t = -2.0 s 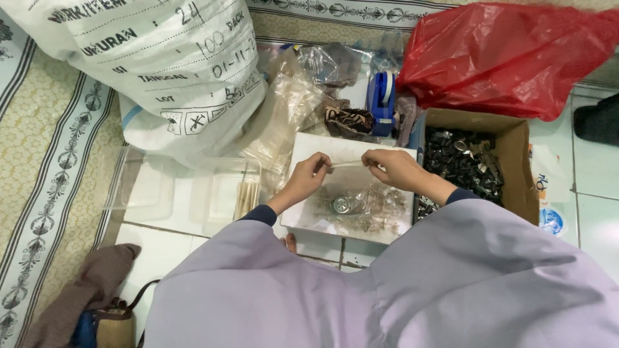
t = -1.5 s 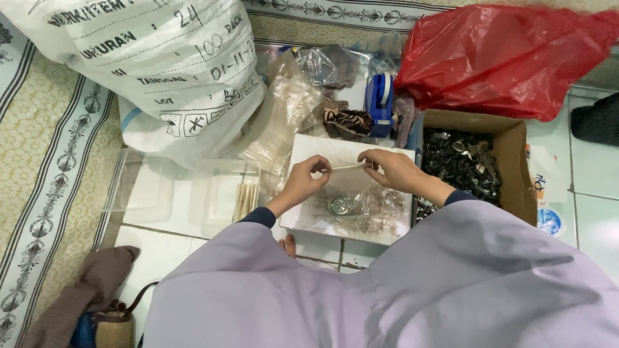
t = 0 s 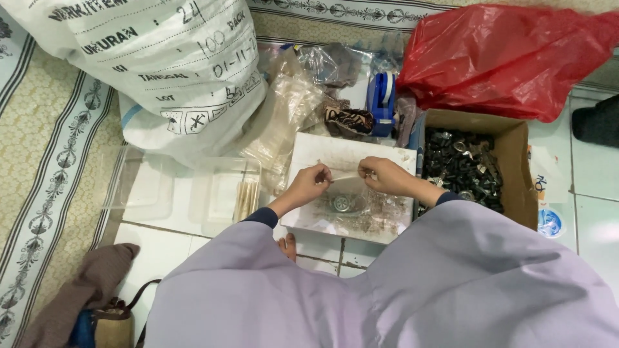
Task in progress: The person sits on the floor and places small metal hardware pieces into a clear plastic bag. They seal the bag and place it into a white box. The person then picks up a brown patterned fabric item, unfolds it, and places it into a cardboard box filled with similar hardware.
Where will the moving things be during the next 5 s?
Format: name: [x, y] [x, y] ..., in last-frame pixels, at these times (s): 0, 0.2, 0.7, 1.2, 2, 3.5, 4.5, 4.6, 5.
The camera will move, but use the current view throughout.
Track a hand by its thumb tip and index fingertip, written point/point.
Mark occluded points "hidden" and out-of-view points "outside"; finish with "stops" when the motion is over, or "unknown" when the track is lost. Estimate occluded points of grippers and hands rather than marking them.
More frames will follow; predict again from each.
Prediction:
rolled clear plastic bag: [345, 180] [345, 178] [344, 182] [347, 182] [351, 174] [359, 177] [369, 164] [366, 160] [364, 157]
left hand: [328, 184]/[330, 179] [336, 188]/[331, 182] [330, 185]/[330, 180] [334, 189]/[332, 179] [344, 171]/[353, 172] [356, 172]/[354, 177] [367, 162]/[363, 160] [363, 159]/[358, 160] [361, 154]/[358, 157]
right hand: [367, 179]/[361, 175] [363, 181]/[359, 176] [365, 186]/[360, 181] [360, 186]/[359, 179] [363, 175]/[364, 171] [377, 184]/[372, 163] [399, 139]/[397, 142] [399, 132]/[399, 134] [392, 116]/[394, 114]

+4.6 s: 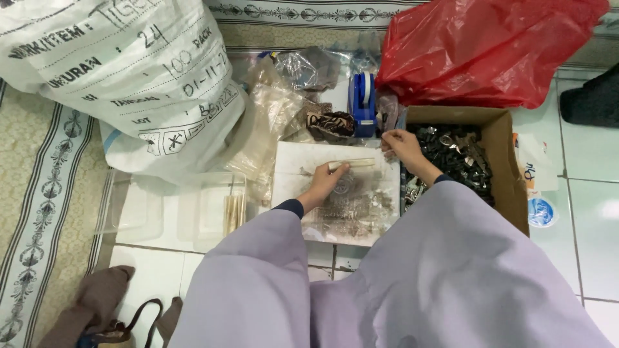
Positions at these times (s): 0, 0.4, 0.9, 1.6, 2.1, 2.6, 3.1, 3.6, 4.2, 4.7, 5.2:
rolled clear plastic bag: [352, 165] [349, 163] [350, 160] [352, 159] [352, 158] [353, 158] [354, 158] [354, 157] [351, 155] [333, 143] [320, 149]
left hand: [348, 165]/[344, 165] [346, 160]/[344, 162] [349, 159]/[350, 161] [350, 158]/[351, 160] [350, 158]/[351, 159] [351, 158]/[352, 159] [354, 158]/[354, 159] [355, 156]/[356, 158] [351, 155]/[352, 158] [332, 142]/[333, 146] [319, 151]/[322, 154]
right hand: [382, 133]/[383, 135] [376, 117]/[378, 114] [368, 118]/[371, 117] [373, 109]/[376, 112] [373, 119]/[384, 126] [366, 127]/[379, 127] [372, 128]/[378, 130] [376, 131]/[381, 134] [365, 125]/[368, 124] [344, 147]/[342, 142] [319, 153]/[320, 149]

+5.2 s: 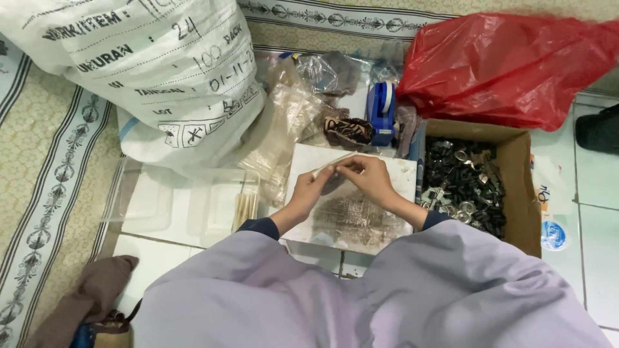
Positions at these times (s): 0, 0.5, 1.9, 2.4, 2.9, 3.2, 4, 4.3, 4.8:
rolled clear plastic bag: [335, 164] [333, 166] [228, 195] [242, 205] [247, 208] [245, 208] hidden hidden hidden
left hand: [334, 167]/[336, 169] [330, 169]/[336, 171] [223, 205]/[225, 196] [248, 213]/[243, 211] [266, 225]/[239, 204] [270, 224]/[239, 202] [276, 183]/[255, 159] [327, 147]/[320, 130] [347, 137]/[345, 124]
right hand: [334, 169]/[335, 165] [332, 174]/[350, 152] [235, 185]/[230, 177] [261, 210]/[244, 200] [263, 209]/[249, 191] [258, 210]/[245, 191] [273, 176]/[270, 160] [339, 137]/[345, 133] [351, 143]/[349, 139]

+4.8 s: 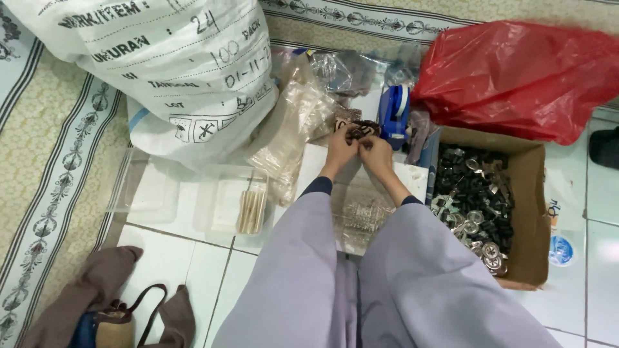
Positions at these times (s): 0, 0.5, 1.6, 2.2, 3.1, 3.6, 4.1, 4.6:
brown patterned cloth: [358, 130] [373, 157] [391, 214] [377, 199] [386, 215] [392, 207] [385, 209] [387, 203]
left hand: [357, 139]/[356, 126] [383, 152]/[386, 158] [397, 175]/[400, 189] [380, 150]/[397, 156] [372, 173]/[394, 185] [378, 165]/[387, 163] [391, 170]/[396, 166] [382, 164]/[400, 173]
right hand: [360, 146]/[358, 141] [392, 153]/[381, 134] [429, 185]/[415, 189] [495, 145]/[434, 144] [472, 155]/[405, 156] [464, 151]/[405, 154] [460, 154]/[399, 155] [468, 156]/[408, 154]

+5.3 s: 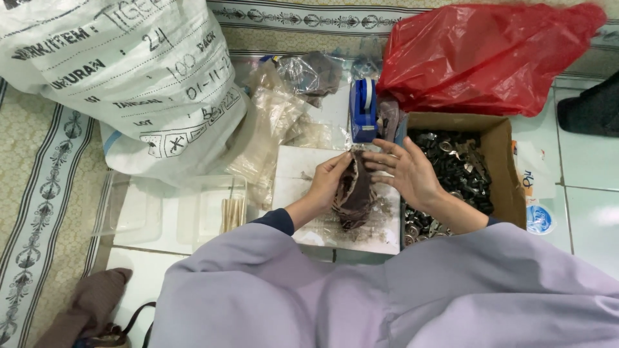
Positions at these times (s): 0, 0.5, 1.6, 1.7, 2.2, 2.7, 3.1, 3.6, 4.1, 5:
brown patterned cloth: [354, 193] [354, 198] [350, 207] [349, 206] [350, 201] [353, 180] [363, 193] [361, 194] [359, 180] [360, 181]
left hand: [350, 154]/[355, 150] [364, 168]/[366, 156] [360, 162]/[368, 167] [357, 158]/[366, 169] [348, 180]/[337, 185] [336, 157]/[350, 157] [353, 171]/[363, 162] [360, 167]/[369, 165] [348, 159]/[359, 159] [345, 150]/[360, 153]
right hand: [409, 136]/[373, 141] [393, 144]/[355, 171] [380, 160]/[352, 186] [383, 158]/[356, 187] [425, 126]/[375, 134] [441, 113]/[385, 118] [445, 108]/[385, 111] [430, 119]/[372, 122] [448, 114]/[386, 113] [429, 122]/[371, 124]

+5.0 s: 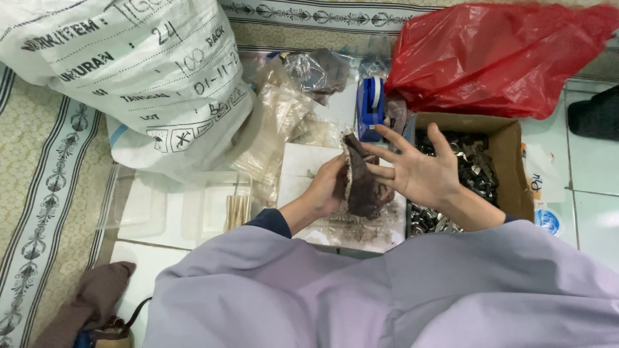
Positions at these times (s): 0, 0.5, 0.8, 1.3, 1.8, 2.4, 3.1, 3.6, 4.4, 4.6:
brown patterned cloth: [364, 183] [360, 185] [358, 183] [355, 178] [354, 184] [357, 179] [352, 178] [373, 201] [372, 198] [383, 205]
left hand: [349, 151]/[364, 154] [361, 160]/[367, 155] [359, 158]/[366, 157] [348, 149]/[358, 150] [351, 156]/[359, 158] [360, 156]/[367, 150] [349, 150]/[361, 151] [371, 167]/[371, 170] [367, 183]/[374, 182] [357, 172]/[366, 168]
right hand: [436, 125]/[376, 125] [438, 121]/[375, 123] [432, 121]/[372, 125] [438, 119]/[374, 127] [418, 134]/[361, 143] [404, 141]/[361, 162] [376, 155]/[367, 156] [373, 171]/[382, 178] [387, 168]/[375, 174] [382, 186]/[373, 197]

